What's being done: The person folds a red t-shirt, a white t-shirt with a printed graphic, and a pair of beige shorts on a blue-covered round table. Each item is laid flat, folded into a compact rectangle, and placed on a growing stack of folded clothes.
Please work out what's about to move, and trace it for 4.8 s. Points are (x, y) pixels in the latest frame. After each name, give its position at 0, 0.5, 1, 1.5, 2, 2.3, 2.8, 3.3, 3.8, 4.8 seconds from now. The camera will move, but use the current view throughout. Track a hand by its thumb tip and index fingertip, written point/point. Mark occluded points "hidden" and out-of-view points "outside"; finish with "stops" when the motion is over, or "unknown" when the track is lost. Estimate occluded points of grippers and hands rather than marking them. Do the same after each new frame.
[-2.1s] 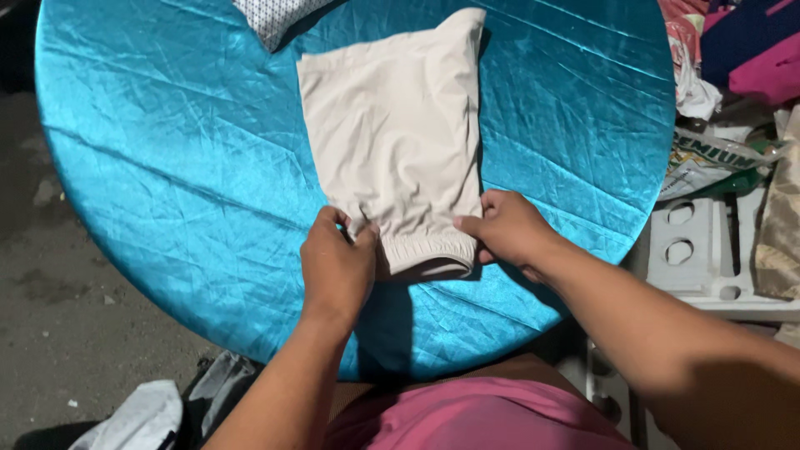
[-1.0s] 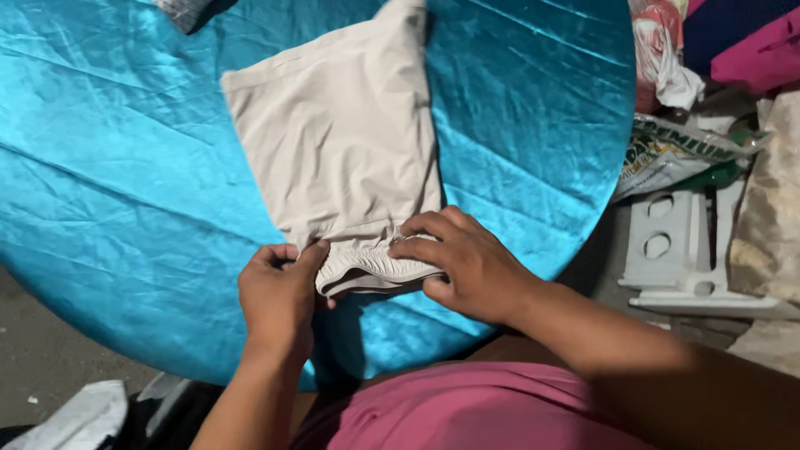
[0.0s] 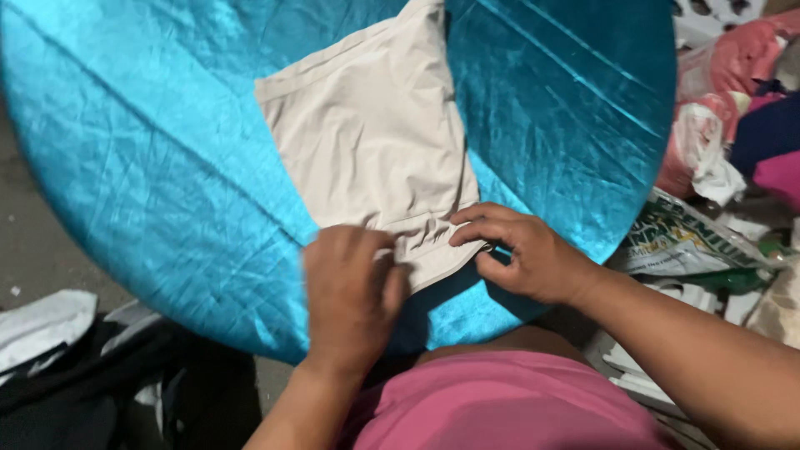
beige shorts: (375, 150) (385, 144) (406, 151) (397, 144) (400, 138) (401, 143) (406, 144) (404, 157) (400, 159) (398, 177)
left hand: (403, 268)/(390, 244) (402, 295)/(414, 250) (397, 289)/(400, 258) (380, 242)/(355, 235) (410, 250)/(413, 234) (379, 290)/(397, 248) (384, 264)/(377, 231) (372, 207)/(358, 211) (395, 256)/(397, 214) (357, 193)/(315, 188)
right hand: (481, 258)/(455, 244) (489, 258)/(467, 243) (504, 257)/(486, 238) (473, 219)/(485, 199) (480, 230)/(466, 217) (503, 245)/(474, 223) (496, 228)/(479, 207) (472, 173)/(474, 166) (470, 181)/(472, 158) (441, 155)/(460, 141)

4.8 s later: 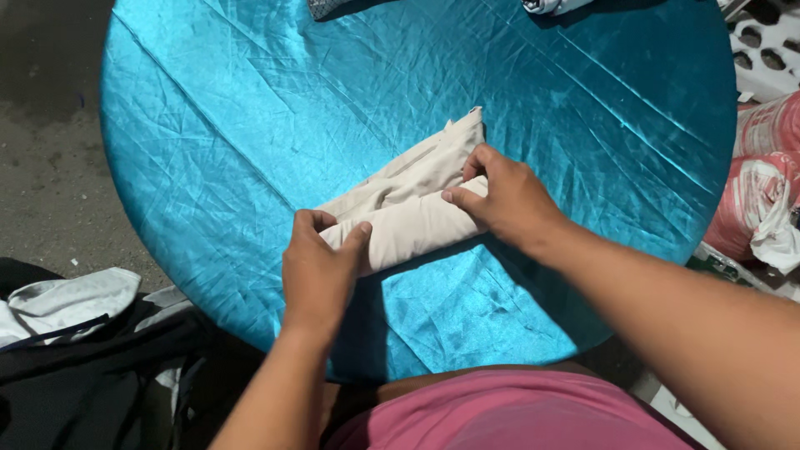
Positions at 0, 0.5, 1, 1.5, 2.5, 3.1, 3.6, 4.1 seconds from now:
beige shorts: (406, 212) (403, 210) (406, 219) (393, 206) (372, 210) (273, 188) (193, 46) (233, 47)
left hand: (364, 224)/(328, 216) (390, 273)/(378, 225) (368, 238)/(351, 232) (382, 243)/(366, 243) (305, 207)/(331, 192) (194, 191)/(230, 179) (162, 47)/(193, 40) (227, 57)/(257, 71)
right hand: (450, 195)/(470, 182) (448, 260)/(440, 226) (443, 202)/(443, 183) (435, 188)/(489, 153) (445, 177)/(445, 168) (317, 161)/(311, 166) (261, 95)/(271, 105) (267, 142)/(273, 151)

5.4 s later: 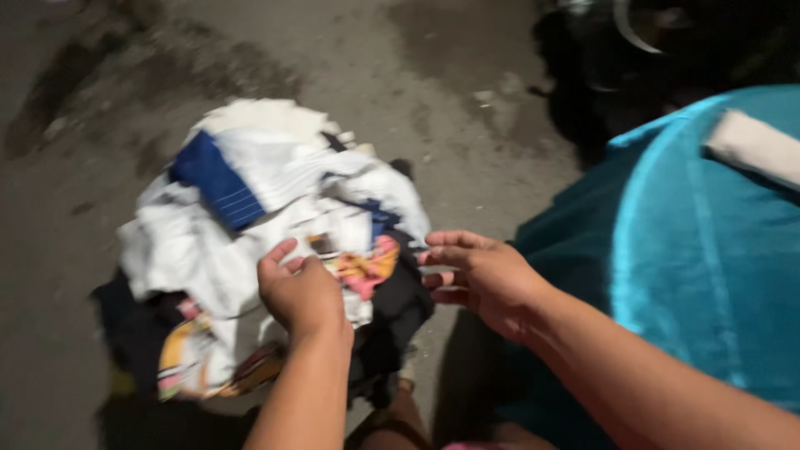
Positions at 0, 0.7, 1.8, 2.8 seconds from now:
white athletic shorts with blue side panels: (231, 219) (280, 205) outside outside
left hand: (315, 259)/(293, 243) (250, 269)/(254, 260) (787, 154)/outside (742, 373)/(708, 352)
right hand: (433, 251)/(427, 243) (345, 206)/(350, 176) outside outside

